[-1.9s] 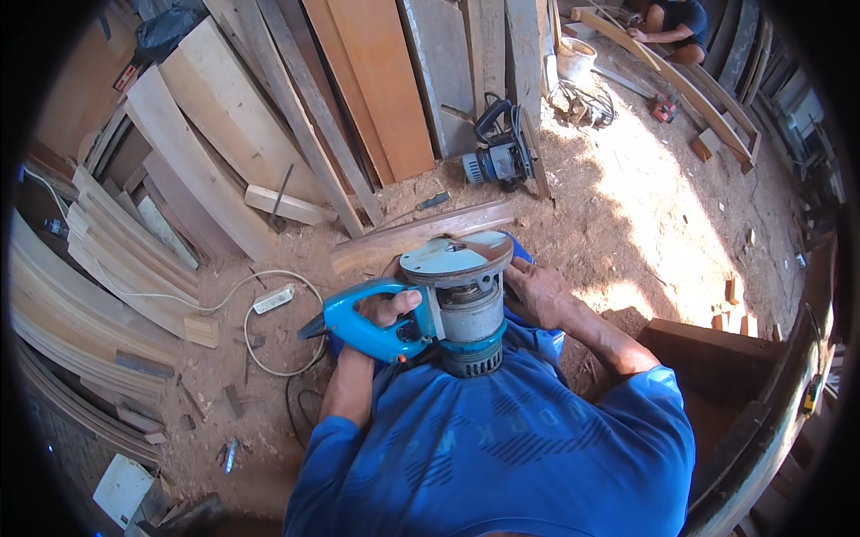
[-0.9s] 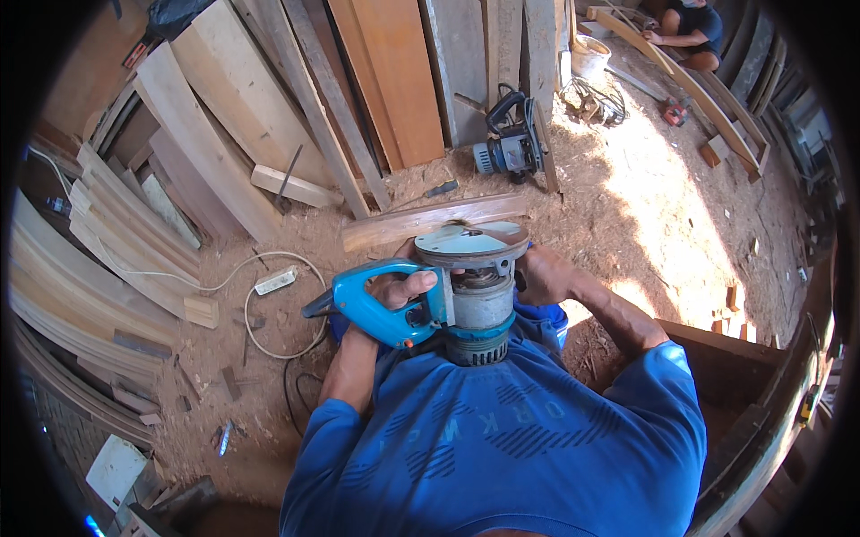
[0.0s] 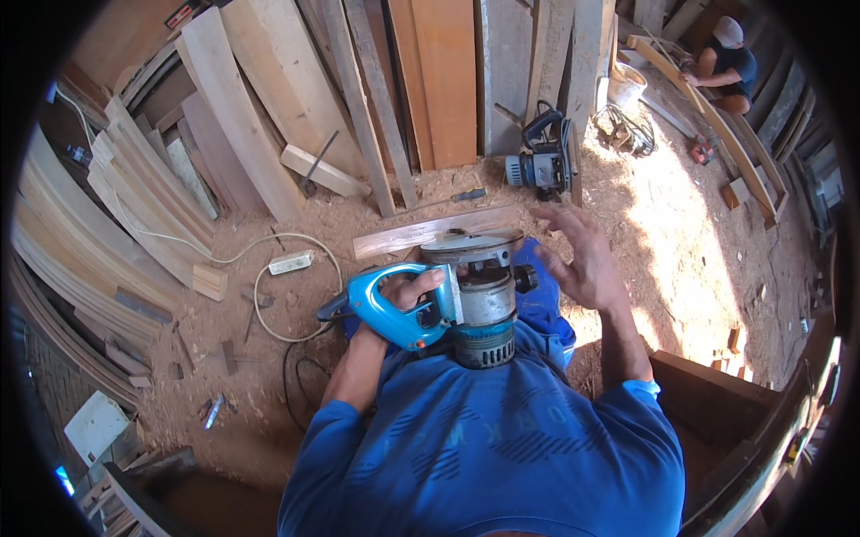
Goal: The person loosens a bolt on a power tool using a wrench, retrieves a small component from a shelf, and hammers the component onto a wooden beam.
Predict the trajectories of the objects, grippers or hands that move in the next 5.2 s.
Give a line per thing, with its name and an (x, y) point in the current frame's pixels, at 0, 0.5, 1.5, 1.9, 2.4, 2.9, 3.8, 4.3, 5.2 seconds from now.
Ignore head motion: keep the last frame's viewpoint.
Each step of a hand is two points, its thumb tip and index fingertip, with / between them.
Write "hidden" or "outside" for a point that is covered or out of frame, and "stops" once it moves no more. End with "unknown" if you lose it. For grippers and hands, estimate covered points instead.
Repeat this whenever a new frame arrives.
teal and silver electric router: (450, 301) (453, 299) (442, 301) (439, 304) (449, 293) (393, 268) (364, 263) (365, 248) (342, 254)
left hand: (440, 275)/(453, 248) (449, 270)/(454, 240) (406, 284)/(412, 273) (347, 294)/(368, 280) (344, 347)/(318, 315) (344, 268)/(342, 266) (330, 249)/(313, 242) (336, 239)/(317, 238) (313, 241)/(299, 242)
right hand: (543, 248)/(542, 211) (500, 266)/(484, 242) (453, 261)/(444, 247) (452, 260)/(439, 249) (465, 257)/(459, 257) (410, 235)/(410, 232) (390, 241)/(385, 233) (572, 270)/(576, 272) (510, 428)/(513, 430)

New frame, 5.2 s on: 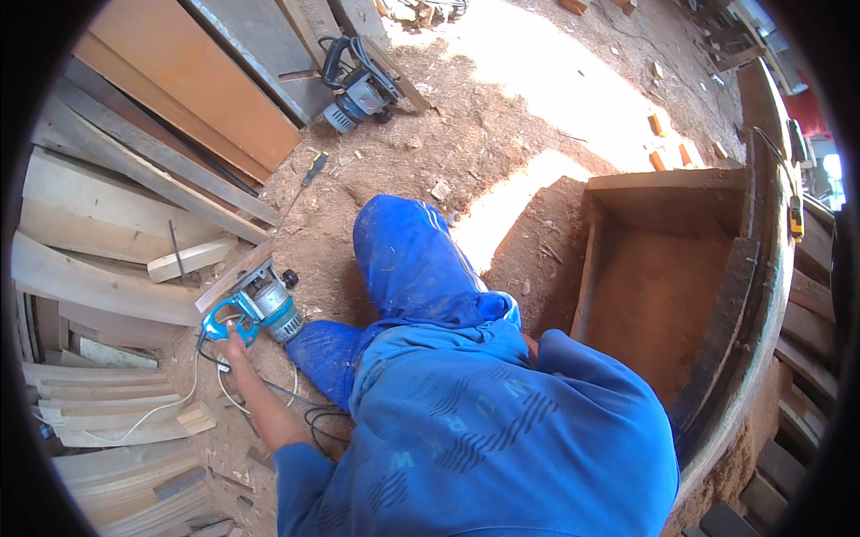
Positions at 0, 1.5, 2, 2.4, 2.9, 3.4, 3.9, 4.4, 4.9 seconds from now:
long steel combination wrench: hidden (419, 207) (374, 168) (325, 192) (349, 201) (424, 265) (410, 261) (323, 240) (309, 224)
steel combination wrench: hidden hidden hidden hidden (343, 293) (335, 287) (327, 279) (317, 271) (312, 288)
left hand: (228, 319)/(220, 329) (315, 385)/(310, 392) (247, 331)/(229, 347) (315, 338)/(291, 338) (307, 306)/(274, 322) (308, 310)/(271, 325) unknown
right hand: (507, 331)/(511, 329) (408, 222)/(418, 225) (384, 190)/(392, 196) (348, 210)/(360, 217) (326, 191)/(326, 197) (409, 267)/(412, 264) (399, 271)/(401, 267) (317, 221)/(321, 220) (291, 236)/(303, 244)

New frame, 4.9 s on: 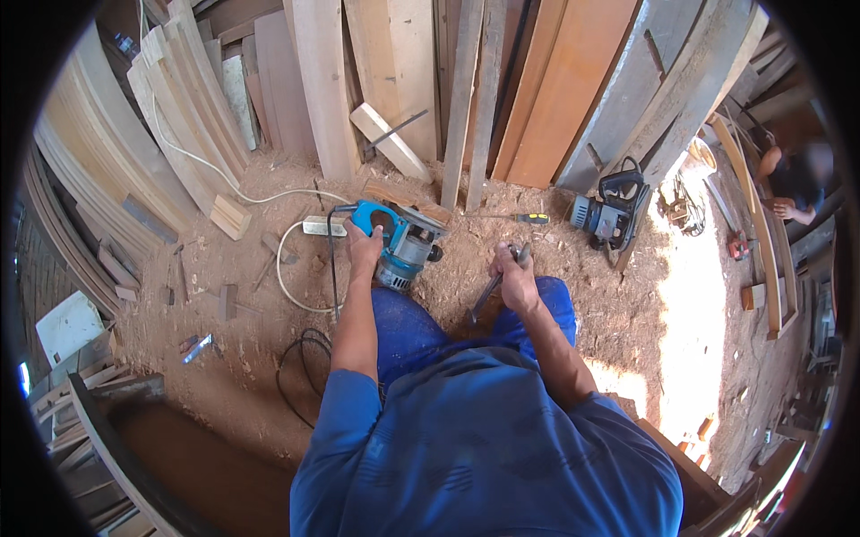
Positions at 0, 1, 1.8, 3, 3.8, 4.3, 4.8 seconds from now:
long steel combination wrench: (519, 256) (443, 323) (455, 270) (435, 283) (435, 282) (439, 294) (453, 300)
steel combination wrench: (485, 295) hidden (423, 297) (422, 279) (421, 273) (421, 277) (472, 285)
left hand: (379, 229)/(344, 219) (431, 276)/(447, 285) (423, 275)/(427, 262) (434, 284)/(437, 274) (434, 287)/(435, 280) (435, 283)/(435, 281) (445, 283)/(449, 285)
right hand: (500, 245)/(499, 259) (438, 311)/(426, 303) (467, 302)/(469, 309) (445, 311)/(453, 293) (451, 312)/(456, 301) (449, 307)/(449, 315) (478, 301)/(486, 297)

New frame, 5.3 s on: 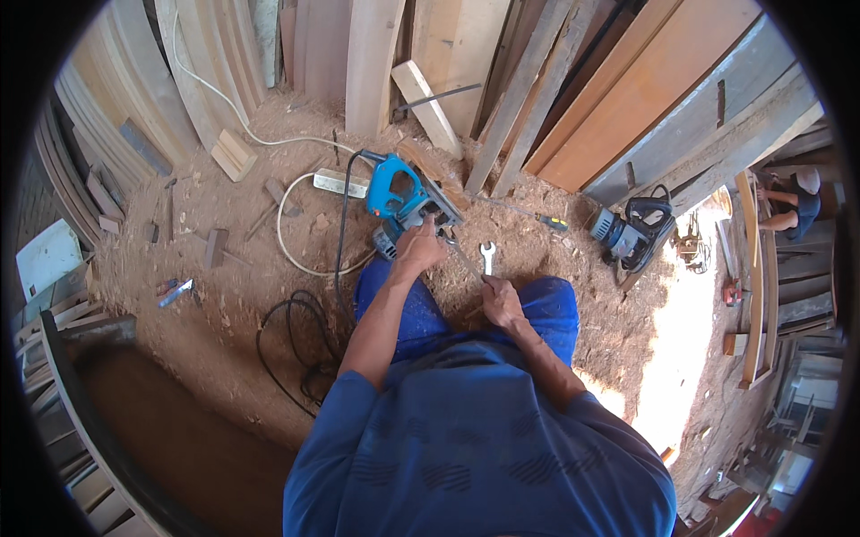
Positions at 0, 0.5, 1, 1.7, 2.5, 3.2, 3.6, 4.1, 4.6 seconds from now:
long steel combination wrench: (469, 263) (472, 250) (460, 245) (441, 233) (445, 282) (445, 273) (411, 265) (380, 260) (380, 260)
steel combination wrench: (488, 264) (488, 264) (488, 264) (488, 264) (488, 271) (477, 271) (460, 264) (453, 260) (457, 258)
left hand: (439, 240)/(425, 224) (426, 235)/(426, 239) (424, 233)/(417, 207) (425, 222)/(432, 227) (449, 289)/(452, 299) (454, 293)/(448, 290) (400, 289)/(401, 273) (429, 238)/(421, 218) (435, 230)/(432, 229)
right hand: (487, 287)/(484, 278) (478, 279)/(474, 277) (464, 267)/(458, 265) (443, 249)/(431, 248) (481, 300)/(485, 300) (490, 286)/(483, 276) (466, 280)/(460, 259) (460, 273)/(456, 254) (456, 265)/(453, 248)

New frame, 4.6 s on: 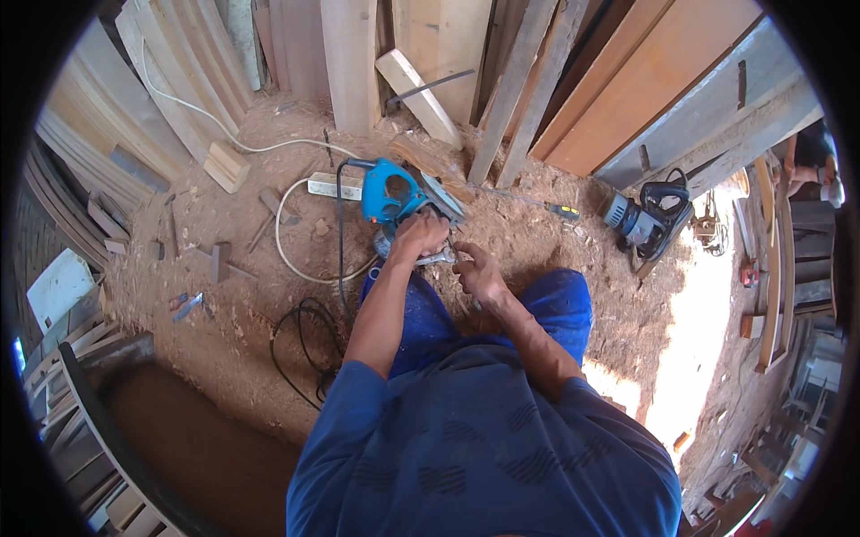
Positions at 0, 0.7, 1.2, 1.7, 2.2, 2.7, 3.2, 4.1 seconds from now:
long steel combination wrench: (429, 260) (429, 260) (429, 260) (429, 260) (429, 260) (399, 270) (403, 292) (461, 259)
steel combination wrench: (460, 262) (460, 260) (452, 258) (450, 253) (447, 253) (453, 251) (441, 249) (463, 248)
left hand: (436, 229)/(434, 226) (441, 238)/(431, 213) (439, 243)/(426, 213) (437, 225)/(433, 213) (463, 264)/(477, 263) (474, 279)/(477, 262) (480, 280)/(476, 260) (487, 277)/(479, 261)
right hand: (460, 268)/(456, 248) (467, 264)/(463, 243) (453, 252)/(454, 233) (454, 249)/(453, 234) (471, 258)/(467, 253) (373, 281)/(393, 283) (428, 289)/(424, 279) (482, 273)/(483, 284)

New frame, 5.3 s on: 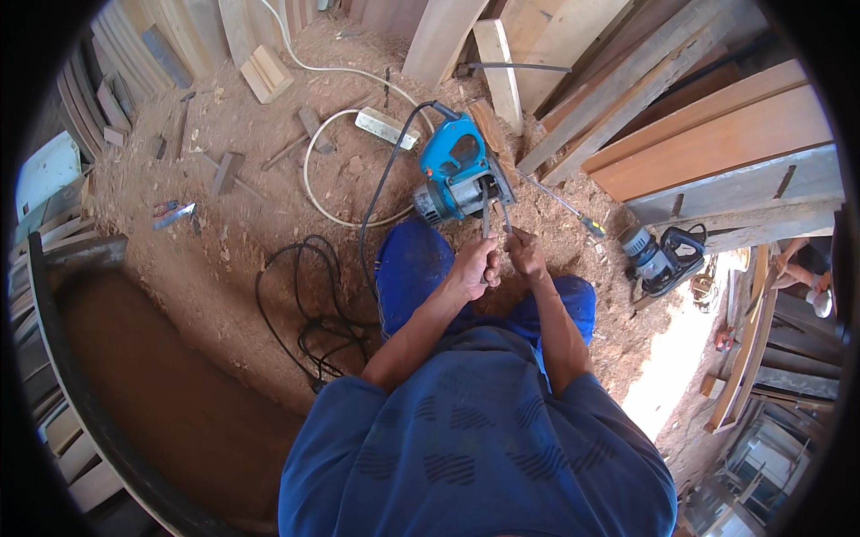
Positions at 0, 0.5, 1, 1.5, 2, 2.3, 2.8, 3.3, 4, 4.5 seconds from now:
long steel combination wrench: (507, 222) (507, 220) (502, 217) (497, 224) (502, 222) (498, 215) (512, 241) (554, 287) (503, 260) (481, 238)
left hand: (494, 242)/(498, 242) (491, 237)/(494, 253) (486, 244)/(490, 268) (477, 254)/(485, 275) (477, 259)/(484, 280) (482, 250)/(491, 267) (486, 251)/(494, 269) (494, 253)/(502, 260) (496, 237)/(500, 240) (501, 251)/(490, 232)
right hand: (509, 234)/(506, 239) (502, 239)/(504, 243) (494, 242)/(499, 247) (489, 245)/(494, 246) (493, 237)/(502, 249) (493, 234)/(501, 239) (517, 262)/(518, 256) (567, 267)/(558, 260) (533, 233)/(530, 228) (505, 215)/(502, 208)

